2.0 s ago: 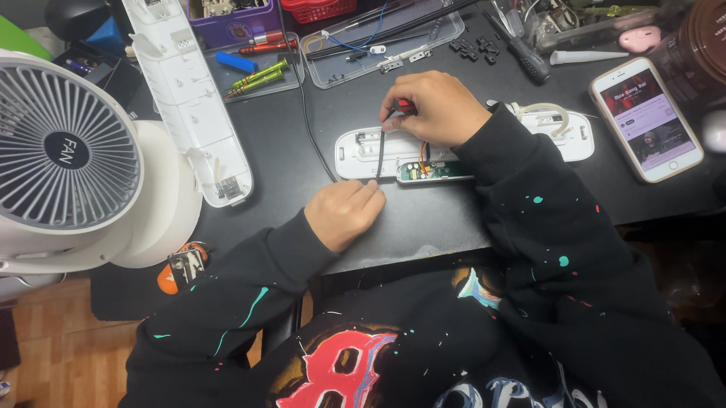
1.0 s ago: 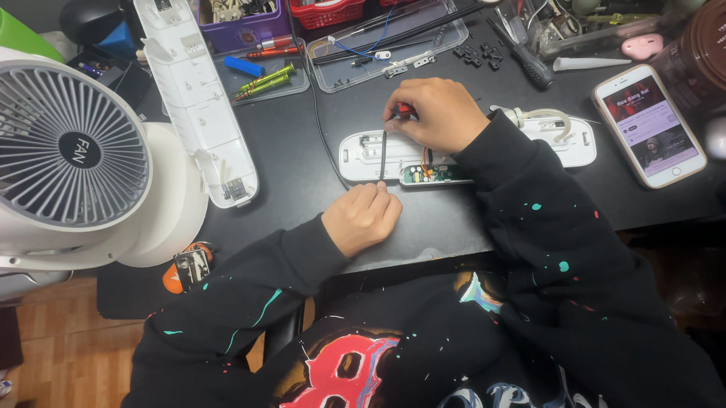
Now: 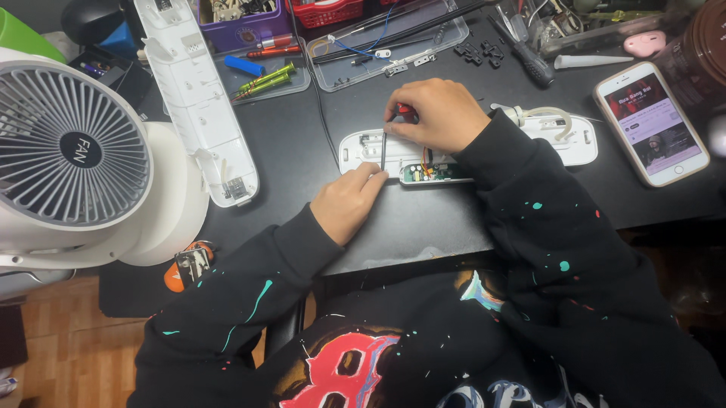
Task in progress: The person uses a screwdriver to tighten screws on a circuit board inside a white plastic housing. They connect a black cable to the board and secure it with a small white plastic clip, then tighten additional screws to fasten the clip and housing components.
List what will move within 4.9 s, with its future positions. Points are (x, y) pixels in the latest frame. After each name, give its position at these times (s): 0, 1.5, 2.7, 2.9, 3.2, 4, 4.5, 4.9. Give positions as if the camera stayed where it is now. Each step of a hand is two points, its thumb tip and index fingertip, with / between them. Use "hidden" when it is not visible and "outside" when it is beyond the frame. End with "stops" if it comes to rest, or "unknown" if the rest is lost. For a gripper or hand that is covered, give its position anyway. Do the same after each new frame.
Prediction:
red-handled screwdriver: (405, 111) (423, 79) (443, 104) stops
left hand: (373, 182)/(383, 176) (362, 169)/(376, 173) (361, 169)/(378, 170) (361, 169)/(378, 170) (361, 170)/(378, 170) (367, 172)/(380, 171) (386, 183)/(380, 171) (386, 180)/(383, 165)
right hand: (393, 127)/(392, 118) (433, 79)/(428, 86) (389, 50)/(382, 54) (389, 48)/(381, 52) (391, 53)/(381, 53) (400, 48)/(381, 56) (363, 75)/(350, 70) (388, 135)/(375, 127)

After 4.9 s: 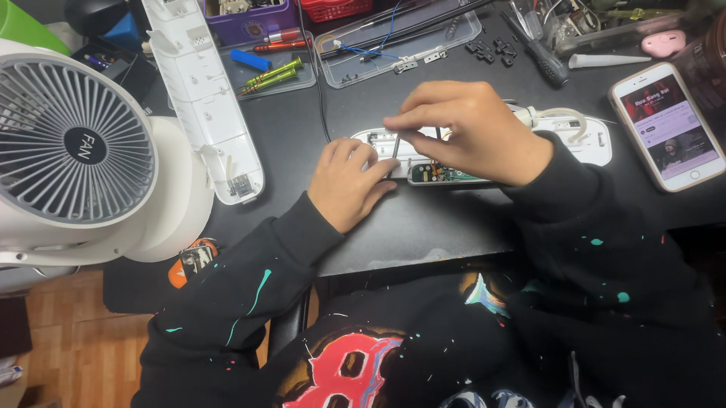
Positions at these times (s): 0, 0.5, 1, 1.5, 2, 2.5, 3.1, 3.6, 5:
small white plastic clip: hidden hidden (391, 154) (388, 165) (388, 171) stops
left hand: (393, 179)/(391, 164) (395, 184)/(391, 163) (393, 181)/(381, 171) (393, 182)/(383, 168) (394, 182)/(385, 165) (394, 183)/(388, 160) (390, 185)/(369, 174) (388, 193)/(372, 198) (384, 185)/(370, 192)
right hand: (399, 134)/(385, 126) (402, 140)/(392, 143) (402, 154)/(393, 154) (402, 168)/(394, 162) (395, 173)/(392, 171) (393, 172)/(391, 170) (397, 173)/(393, 170) (400, 166)/(396, 166) (397, 166)/(393, 170)

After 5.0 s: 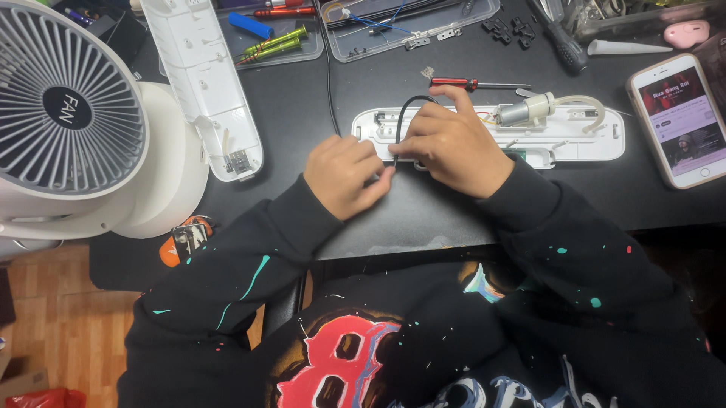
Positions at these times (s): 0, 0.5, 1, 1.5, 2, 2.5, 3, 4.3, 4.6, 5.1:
left hand: (391, 168)/(376, 175) (387, 155)/(390, 149) (386, 153)/(390, 149) (388, 146)/(396, 144) (387, 146)/(393, 140) (390, 159)/(395, 156) (385, 161)/(388, 154) (396, 160)/(403, 152) stops
right hand: (404, 149)/(400, 153) (409, 149)/(401, 153) (403, 146)/(408, 143) (403, 140)/(408, 140) (403, 142)/(402, 139) (405, 142)/(403, 143) (399, 149)/(401, 151) stops

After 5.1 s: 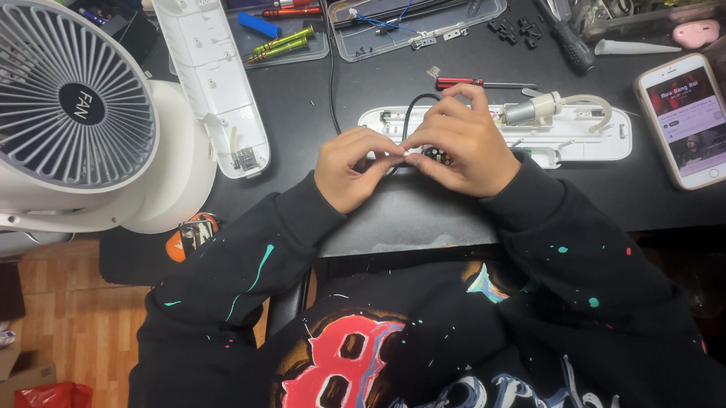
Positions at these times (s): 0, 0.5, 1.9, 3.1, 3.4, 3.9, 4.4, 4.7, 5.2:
small white plastic clip: (406, 153) (406, 156) (395, 146) (408, 171) (409, 171) (406, 158) (405, 151) stops
left hand: (401, 155)/(403, 153) (402, 158)/(403, 153) (388, 143)/(392, 147) (400, 180)/(399, 179) (400, 179)/(397, 179) (399, 166)/(402, 162) (392, 154)/(399, 154) (394, 155)/(397, 153) (396, 157)/(405, 152)
right hand: (406, 152)/(405, 147) (408, 148)/(406, 150) (438, 125)/(440, 130) (421, 150)/(419, 151) (418, 152)/(418, 153) (418, 155)/(420, 157) (425, 144)/(423, 146) stops

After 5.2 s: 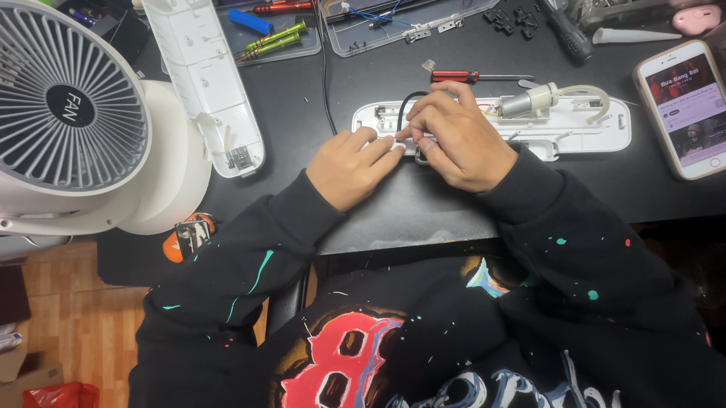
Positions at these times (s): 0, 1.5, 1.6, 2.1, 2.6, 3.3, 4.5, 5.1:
right hand: (419, 140)/(418, 143) (411, 130)/(418, 130) (410, 130)/(417, 130) (410, 131)/(415, 134) (409, 134)/(413, 133) (407, 134)/(412, 134) (402, 132)/(414, 137) (400, 133)/(408, 135)

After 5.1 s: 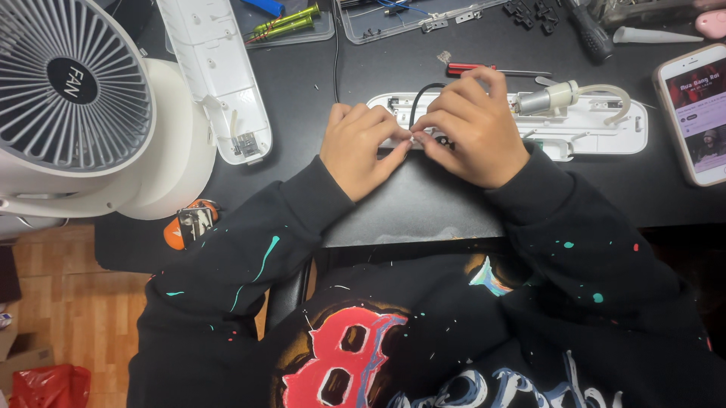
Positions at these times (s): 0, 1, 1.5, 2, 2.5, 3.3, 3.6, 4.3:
left hand: (409, 140)/(403, 141) (401, 158)/(407, 140) (400, 154)/(405, 142) (412, 136)/(407, 137) (407, 136)/(405, 139) stops

